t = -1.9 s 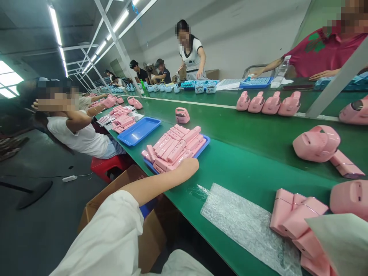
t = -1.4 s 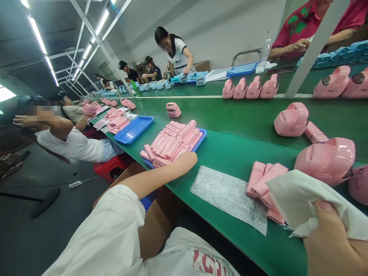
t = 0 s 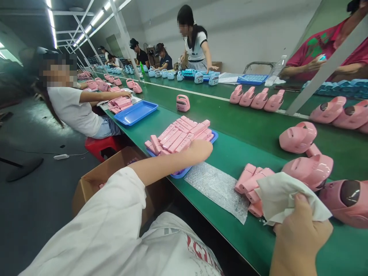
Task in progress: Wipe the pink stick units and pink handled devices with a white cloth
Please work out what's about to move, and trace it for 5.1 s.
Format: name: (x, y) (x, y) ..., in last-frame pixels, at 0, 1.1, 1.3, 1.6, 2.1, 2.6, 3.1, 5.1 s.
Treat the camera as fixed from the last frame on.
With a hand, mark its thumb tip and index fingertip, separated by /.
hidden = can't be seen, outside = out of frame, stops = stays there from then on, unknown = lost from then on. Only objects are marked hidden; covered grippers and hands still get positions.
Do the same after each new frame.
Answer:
white cloth: (285, 196) (310, 195) (296, 192) (267, 186) (285, 207) (327, 211) (241, 205) hidden
pink stick unit: hidden (230, 168) (241, 184) (232, 193) (241, 194) (239, 195) hidden (301, 221)
left hand: (204, 149)/(204, 149) (227, 146)/(243, 167) (223, 149)/(262, 180) (223, 164)/(251, 192) (229, 168)/(253, 197) (244, 179)/(258, 201) (237, 167)/(263, 204) (180, 170)/(185, 164)
right hand: (293, 194)/(293, 193) (335, 203)/(330, 192) unknown

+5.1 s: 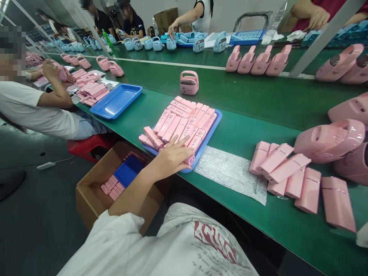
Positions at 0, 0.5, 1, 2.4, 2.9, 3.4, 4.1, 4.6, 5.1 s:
white cloth: hidden hidden (257, 184) (272, 177) (264, 201) (269, 179) (254, 211) (253, 214) (255, 211)
pink stick unit: (183, 157) (199, 167) (259, 212) hidden (248, 168) (249, 168) (250, 167) (258, 173) (259, 174)
left hand: (191, 167)/(195, 159) (190, 159)/(196, 145) (229, 153)/(274, 164) (247, 152)/(272, 160) (236, 141)/(260, 161) (254, 159)/(273, 165) (240, 141)/(255, 154) (254, 150)/(258, 159) (259, 153)/(263, 170)

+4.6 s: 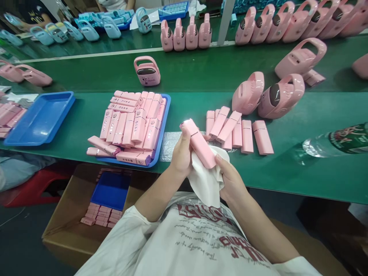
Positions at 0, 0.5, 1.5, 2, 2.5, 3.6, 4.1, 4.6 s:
white cloth: (207, 178) (207, 175) (225, 169) (223, 174) (219, 161) (267, 171) (287, 166) hidden
pink stick unit: (198, 143) (194, 145) (190, 136) (197, 143) (188, 139) (253, 135) (245, 136) (245, 136)
pink handled device: (147, 72) (147, 72) (147, 72) (147, 72) (147, 72) (167, 68) (169, 69) (186, 137)
left hand: (186, 125)/(198, 131) (185, 127)/(200, 139) (164, 112)/(190, 120) (181, 117)/(205, 125) (175, 115)/(205, 115) (174, 65)/(164, 50) (171, 58)/(166, 57) (194, 118)/(186, 111)
right hand: (215, 154)/(201, 152) (208, 163)/(198, 159) (240, 158)/(222, 152) (213, 187)/(210, 157) (221, 157)/(212, 150) (259, 145)/(261, 154) (278, 148)/(277, 153) unknown

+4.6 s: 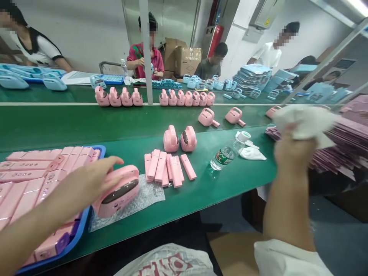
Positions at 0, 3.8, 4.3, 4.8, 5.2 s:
white cloth: (305, 123) (126, 225) (139, 195) (137, 198) (132, 222)
pink handled device: (117, 192) (106, 212) (108, 214) (111, 216) (113, 212)
left hand: (126, 171)/(120, 165) (90, 238)/(110, 204) (90, 231)/(109, 204) (104, 231)/(118, 205) (109, 231)/(122, 205)
right hand: (271, 126)/(267, 127) (114, 259)/(109, 227) (122, 235)/(122, 202) (134, 208)/(128, 190) (125, 249)/(119, 217)

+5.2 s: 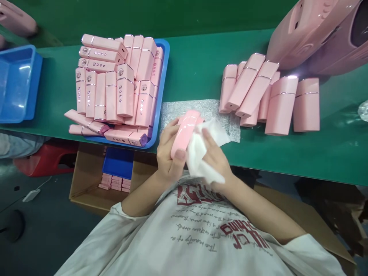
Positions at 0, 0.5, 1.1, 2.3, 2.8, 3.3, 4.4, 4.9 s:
white cloth: (204, 152) (213, 149) (205, 149) (240, 141) (204, 146) (271, 120) (216, 97) (185, 140)
pink handled device: (187, 135) (188, 136) (185, 136) (201, 167) (187, 119) hidden (172, 77) outside
left hand: (182, 153)/(195, 128) (183, 155)/(197, 129) (180, 155)/(190, 126) (182, 147)/(204, 133) (179, 106)/(200, 108) unknown
right hand: (194, 172)/(189, 140) (196, 180)/(194, 146) (188, 180)/(189, 135) (263, 170)/(210, 115) (188, 185)/(176, 153) (236, 139)/(213, 113) (216, 134)/(194, 107) (178, 137)/(196, 142)

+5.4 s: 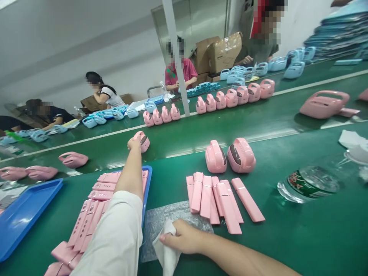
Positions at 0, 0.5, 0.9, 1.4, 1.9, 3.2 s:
white cloth: (166, 245) (167, 249) (166, 251) (165, 254) (171, 244) (173, 240)
pink stick unit: (197, 192) (197, 192) (196, 185) (172, 173) (151, 162) (151, 162)
pink stick unit: (66, 255) (66, 255) (66, 255) (66, 255) hidden outside
left hand: (142, 135)/(139, 136) (175, 148)/(171, 137) (197, 194)/(198, 168) (165, 148)/(161, 144) (112, 182)/(115, 168) outside
right hand: (159, 241)/(174, 244) (160, 248)/(172, 249) (162, 249)/(172, 251) (159, 247)/(173, 252) (168, 221)/(171, 224) (170, 224)/(172, 218)

